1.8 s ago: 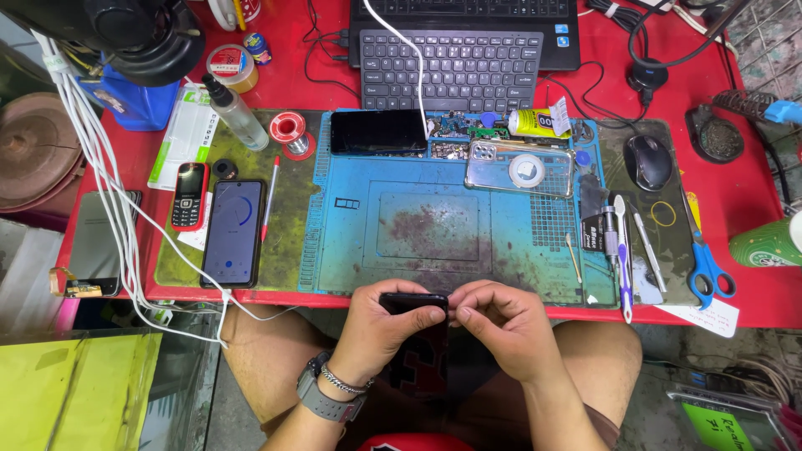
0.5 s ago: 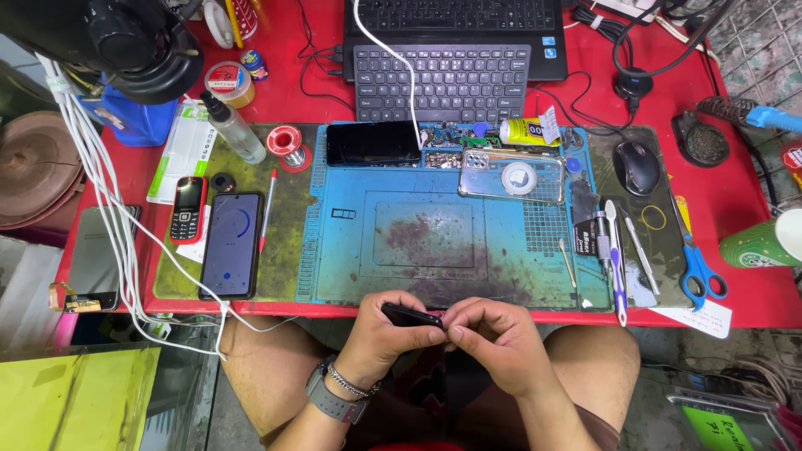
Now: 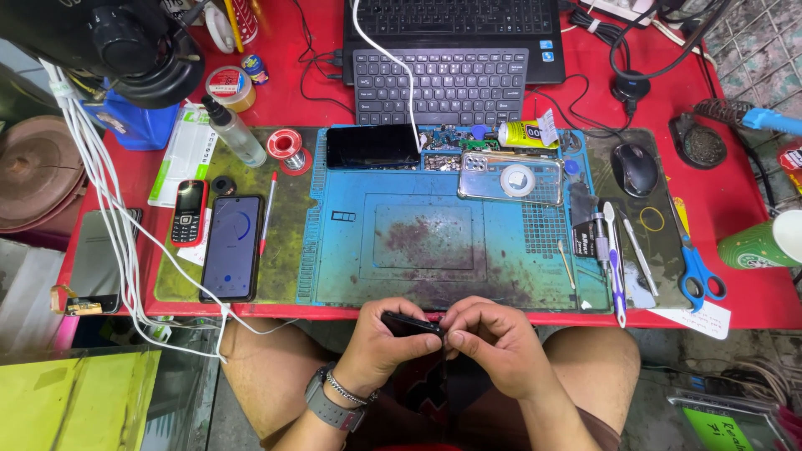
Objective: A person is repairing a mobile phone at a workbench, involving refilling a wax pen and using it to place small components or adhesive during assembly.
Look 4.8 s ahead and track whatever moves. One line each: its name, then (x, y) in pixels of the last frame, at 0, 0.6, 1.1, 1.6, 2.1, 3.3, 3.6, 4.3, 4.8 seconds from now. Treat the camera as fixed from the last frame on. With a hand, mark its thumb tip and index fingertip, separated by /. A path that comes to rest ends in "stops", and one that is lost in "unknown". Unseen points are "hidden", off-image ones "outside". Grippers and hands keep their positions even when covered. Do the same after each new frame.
black smartphone: (411, 324) (410, 326) (405, 346) (411, 369) (420, 374) (418, 385) (415, 390) (396, 321) (447, 261)
left hand: (441, 339)/(427, 331) (436, 338)/(430, 324) (426, 356)/(422, 334) (443, 379)/(433, 354) (450, 389)/(438, 370) (445, 404)/(436, 387) (441, 414)/(417, 387) (388, 288)/(374, 261) outside/(15, 186)
right hand: (451, 335)/(451, 339) (448, 328)/(447, 331) (459, 353)/(462, 340) (452, 364)/(462, 359) (459, 376)/(464, 368) (458, 395)/(455, 380) (458, 405)/(447, 388) (413, 343)/(406, 328) (449, 280)/(446, 273)

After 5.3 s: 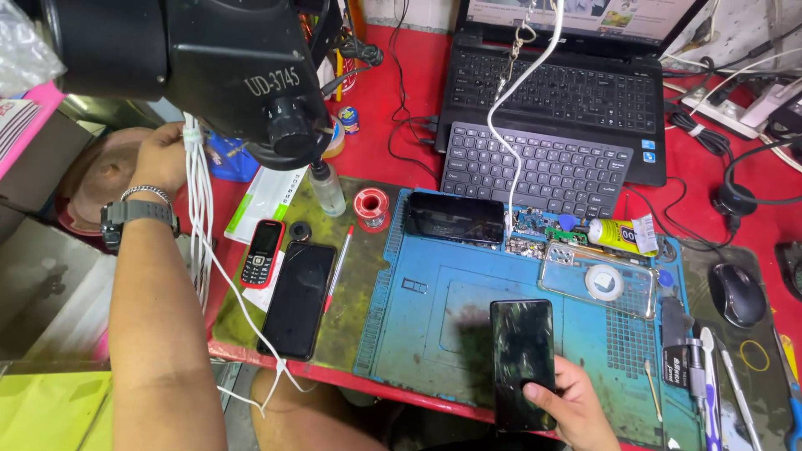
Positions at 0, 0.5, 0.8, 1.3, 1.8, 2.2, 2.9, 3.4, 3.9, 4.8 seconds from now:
black smartphone: (523, 365) (523, 366) (522, 365) (521, 365) (520, 364) (522, 364) (522, 364) (520, 364) (518, 360) (514, 378)
left hand: (201, 142)/(206, 134) (207, 128)/(200, 135) (196, 140)/(198, 135) (201, 159)/(204, 155) (193, 151)/(196, 146) (161, 168)/(173, 159) (178, 191)/(178, 181) (247, 223)/(238, 217) (248, 134)/(232, 131) (401, 396)/(389, 347)
right hand: (526, 383)/(521, 372) (526, 385)/(521, 378) (526, 384)/(526, 383) (523, 384)/(526, 387) (524, 383)/(523, 383) (525, 382)/(523, 381) (525, 383)/(523, 383) (524, 385)/(517, 380) (521, 379)/(523, 378) (516, 402)/(526, 402)

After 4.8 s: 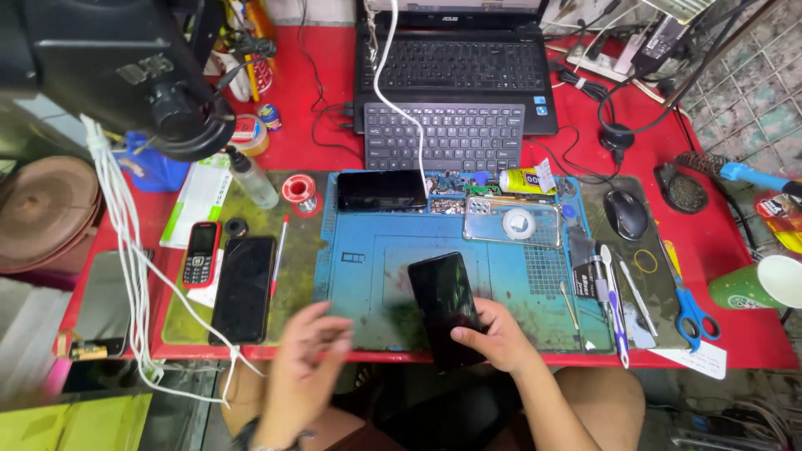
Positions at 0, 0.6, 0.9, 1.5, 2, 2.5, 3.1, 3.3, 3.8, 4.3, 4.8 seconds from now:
black smartphone: (447, 312) (467, 399) (428, 395) (412, 378) (424, 406) (423, 407) (424, 405) (426, 398) (419, 362) stops
small thin metal pry blade: hidden hidden hidden hidden hidden hidden hidden hidden (463, 390) (454, 404) (459, 390)
left hand: (346, 344)/(330, 304) outside/(452, 385) (450, 439)/(462, 406) (446, 414)/(440, 386) (455, 450)/(475, 407) outside/(466, 407) (457, 447)/(462, 408) (459, 437)/(458, 383) (433, 387)/(426, 360) (389, 353)/(427, 360) (425, 387)/(424, 379)
right hand: (451, 331)/(461, 331) (487, 364)/(477, 333) (453, 412)/(456, 348) (444, 421)/(428, 397) (456, 395)/(437, 381) (457, 383)/(453, 382) (462, 377)/(458, 387) (473, 369)/(467, 381) (471, 390)/(471, 397) (463, 401)/(457, 406) (465, 400)/(466, 395)

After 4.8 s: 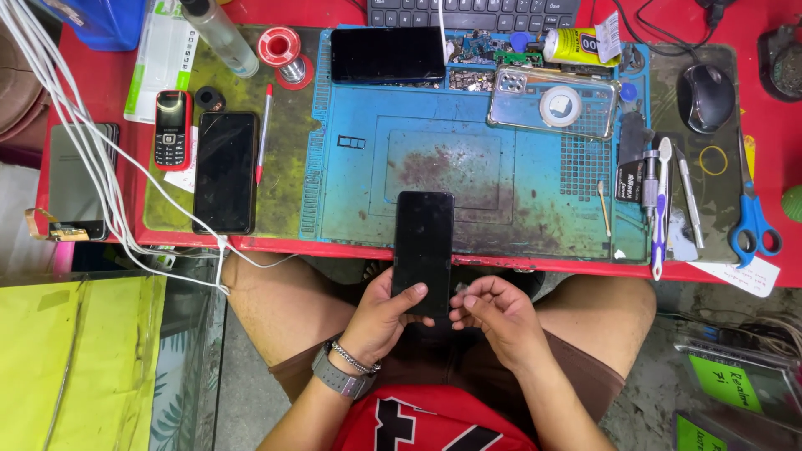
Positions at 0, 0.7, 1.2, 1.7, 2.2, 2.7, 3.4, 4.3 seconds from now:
black smartphone: (422, 254) (418, 255) (400, 253) (397, 251) (407, 247) (407, 248) (398, 245) (380, 237)
small thin metal pry blade: (461, 289) (451, 284) (441, 291) (437, 299) hidden hidden hidden (450, 292)
left hand: (424, 285)/(424, 276) (427, 288)/(420, 264) (412, 292)/(408, 267) (403, 293)/(409, 262) (414, 291)/(417, 272) (416, 286)/(416, 276) (409, 284)/(418, 287) (413, 269)/(385, 239)
right hand: (467, 299)/(468, 294) (445, 307)/(455, 296) (438, 318)/(445, 302) (424, 331)/(437, 311) (427, 336)/(448, 331) (426, 330)/(456, 330) (429, 336)/(470, 320) (431, 304)/(460, 297)

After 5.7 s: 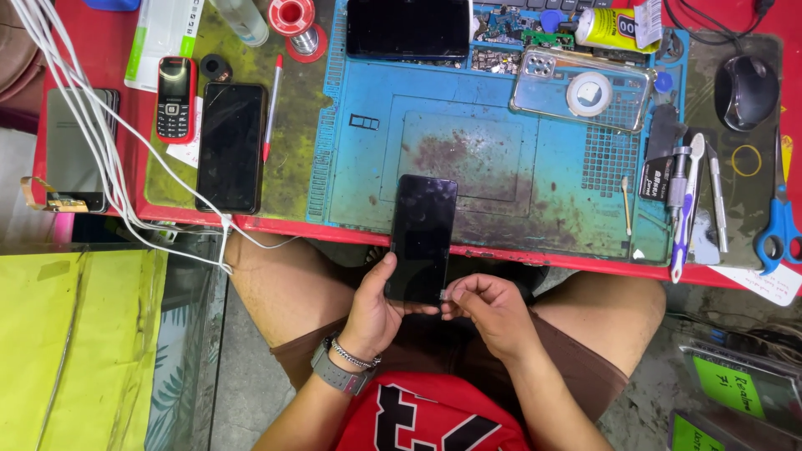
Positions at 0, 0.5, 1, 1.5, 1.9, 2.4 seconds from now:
left hand: (392, 256)/(423, 263) (392, 256)/(424, 261) (446, 291)/(428, 272) (449, 291)/(427, 273) (451, 294)/(430, 274) (380, 245)/(424, 253)

